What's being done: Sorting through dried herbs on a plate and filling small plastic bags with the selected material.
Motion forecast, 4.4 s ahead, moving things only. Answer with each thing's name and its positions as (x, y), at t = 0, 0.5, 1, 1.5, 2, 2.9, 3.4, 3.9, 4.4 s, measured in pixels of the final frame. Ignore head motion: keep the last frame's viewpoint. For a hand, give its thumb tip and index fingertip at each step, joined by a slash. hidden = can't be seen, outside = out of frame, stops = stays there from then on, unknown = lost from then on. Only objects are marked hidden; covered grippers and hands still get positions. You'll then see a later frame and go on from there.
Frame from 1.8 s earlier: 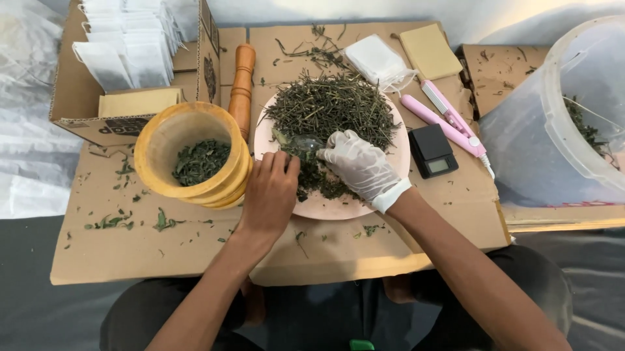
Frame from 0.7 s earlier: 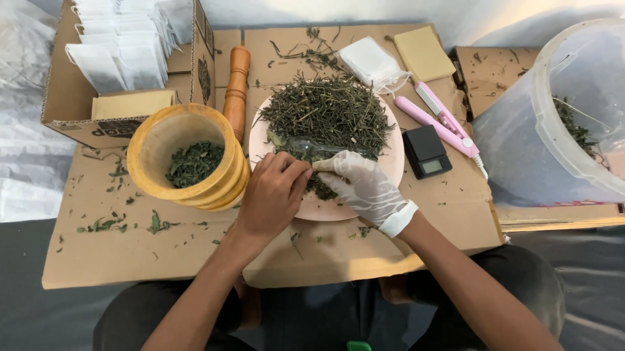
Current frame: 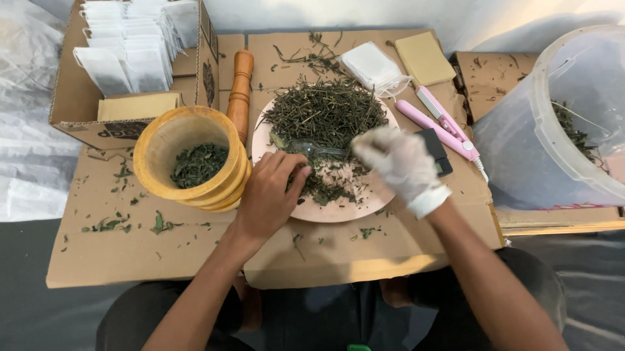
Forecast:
left hand: (311, 169)/(307, 165) (299, 179)/(296, 173) (293, 174)/(295, 174) (316, 173)/(318, 174) (311, 173)/(315, 166) (295, 173)/(298, 172) (302, 182)/(301, 184) (294, 178)/(295, 180) (297, 176)/(295, 178)
right hand: (352, 149)/(354, 145) (339, 174)/(340, 167) (365, 140)/(363, 131) (318, 178)/(322, 173) (326, 173)/(326, 170) (376, 139)/(376, 132) (317, 192)/(309, 183) (308, 177)/(309, 170) (326, 172)/(329, 172)

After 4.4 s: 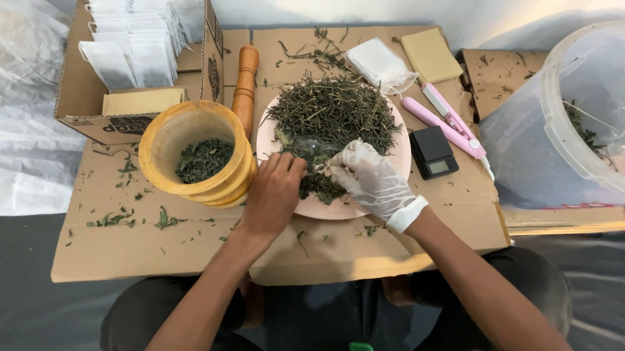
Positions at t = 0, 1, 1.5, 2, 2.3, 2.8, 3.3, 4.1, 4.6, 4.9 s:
left hand: (303, 173)/(301, 174) (315, 191)/(309, 187) (315, 191)/(309, 193) (317, 183)/(310, 188) (311, 173)/(310, 177) (296, 183)/(297, 178) (304, 179)/(311, 173) (298, 181)/(298, 181) (304, 190)/(300, 190) (299, 181)/(296, 182)
right hand: (332, 169)/(335, 169) (327, 193)/(318, 181) (327, 191)/(322, 173) (325, 182)/(322, 171) (351, 154)/(348, 156) (329, 198)/(314, 180) (327, 194)/(319, 186) (311, 195)/(303, 180) (316, 194)/(313, 186) (321, 190)/(313, 185)

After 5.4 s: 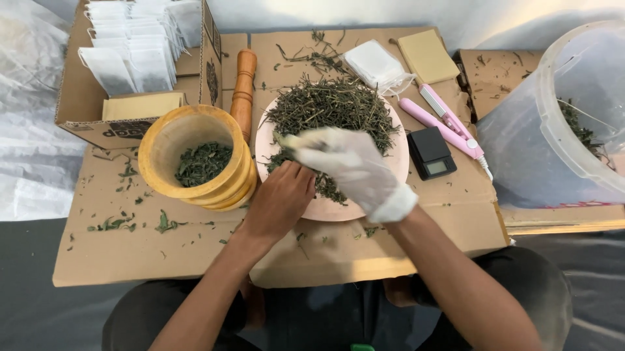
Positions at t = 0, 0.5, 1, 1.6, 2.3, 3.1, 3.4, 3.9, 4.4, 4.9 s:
pinch of dried green leaves: (280, 140) (182, 151) hidden hidden hidden hidden hidden hidden hidden hidden
left hand: (315, 180)/(307, 186) (304, 176)/(302, 176) (324, 178)/(320, 169) (319, 170)/(315, 169) (310, 166)/(310, 167) (316, 173)/(315, 175) (316, 169)/(313, 165) (302, 179)/(300, 176) (305, 173)/(304, 175) (311, 173)/(311, 173)
right hand: (290, 149)/(284, 145) (185, 142)/(191, 167) (326, 187)/(323, 175) (364, 146)/(366, 142) (332, 177)/(328, 165) (324, 183)/(324, 171) (343, 162)/(343, 159) (330, 187)/(325, 170) (323, 180)/(320, 164) (327, 177)/(327, 168)

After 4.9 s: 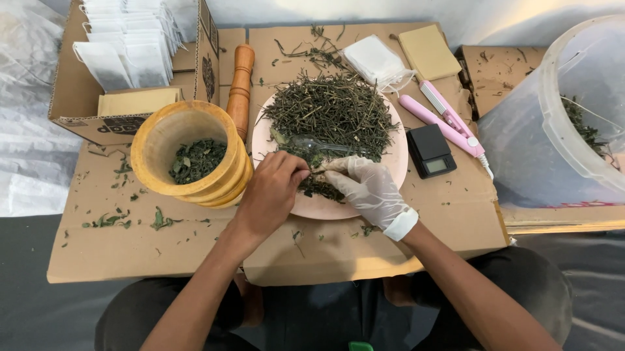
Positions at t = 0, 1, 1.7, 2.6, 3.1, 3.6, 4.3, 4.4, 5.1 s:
small curled pale-green dried leaf: hidden hidden hidden hidden (323, 160) (336, 151) (365, 142) (364, 143) (338, 139)
left hand: (306, 172)/(306, 173) (313, 173)/(311, 173) (302, 171)/(311, 165) (288, 167)/(295, 161) (316, 177)/(314, 170) (312, 174)/(311, 174) (362, 150)/(357, 158) (360, 150)/(355, 159) (318, 167)/(327, 159)
right hand: (323, 177)/(323, 167) (333, 169)/(333, 166) (323, 182)/(314, 166) (308, 176)/(301, 168) (325, 169)/(323, 165) (336, 158)/(341, 150) (369, 151)/(374, 141) (367, 151)/(372, 142) (334, 141)/(338, 133)

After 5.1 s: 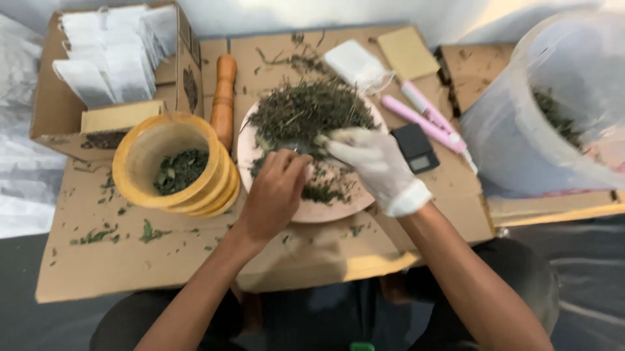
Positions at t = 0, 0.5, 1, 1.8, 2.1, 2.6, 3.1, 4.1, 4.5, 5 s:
pinch of dried green leaves: hidden hidden hidden hidden hidden hidden hidden (293, 130) (166, 156) hidden
left hand: (303, 170)/(311, 161) (279, 176)/(276, 178) (284, 179)/(284, 181) (300, 193)/(296, 195) (288, 186)/(287, 187) (302, 181)/(295, 184) (295, 176)/(278, 180) (289, 169)/(281, 178) (270, 178)/(264, 185) (270, 172)/(275, 173)
right hand: (316, 143)/(320, 135) (178, 151)/(176, 155) (303, 198)/(291, 183) (307, 196)/(305, 185) (300, 194)/(297, 184) (308, 185)/(307, 177) (314, 188)/(304, 172) (299, 135)/(293, 127) (167, 153)/(161, 146) (296, 179)/(294, 171)

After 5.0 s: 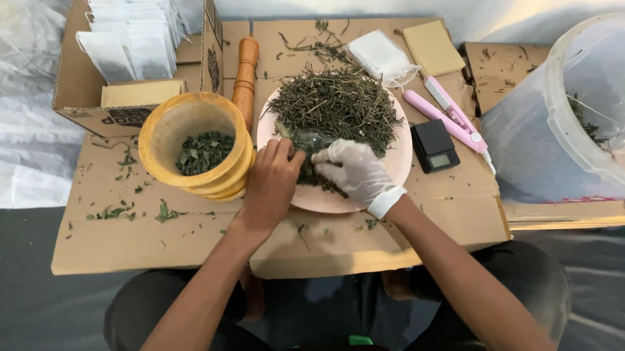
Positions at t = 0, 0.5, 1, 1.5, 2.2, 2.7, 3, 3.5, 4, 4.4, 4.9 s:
left hand: (291, 161)/(296, 163) (295, 156)/(297, 162) (313, 163)/(318, 164) (315, 163)/(318, 163) (303, 165)/(300, 166) (317, 163)/(312, 166) (307, 155)/(301, 155) (312, 163)/(310, 165) (315, 171)/(310, 170) (312, 167)/(307, 171) (312, 165)/(305, 169)
right hand: (316, 171)/(314, 163) (314, 175)/(313, 169) (320, 160)/(322, 152) (348, 149)/(344, 151) (345, 164)/(342, 154) (325, 161)/(325, 160) (373, 131)/(376, 128) (356, 175)/(356, 168) (347, 166)/(343, 162) (342, 175)/(346, 174) (360, 154)/(351, 152)

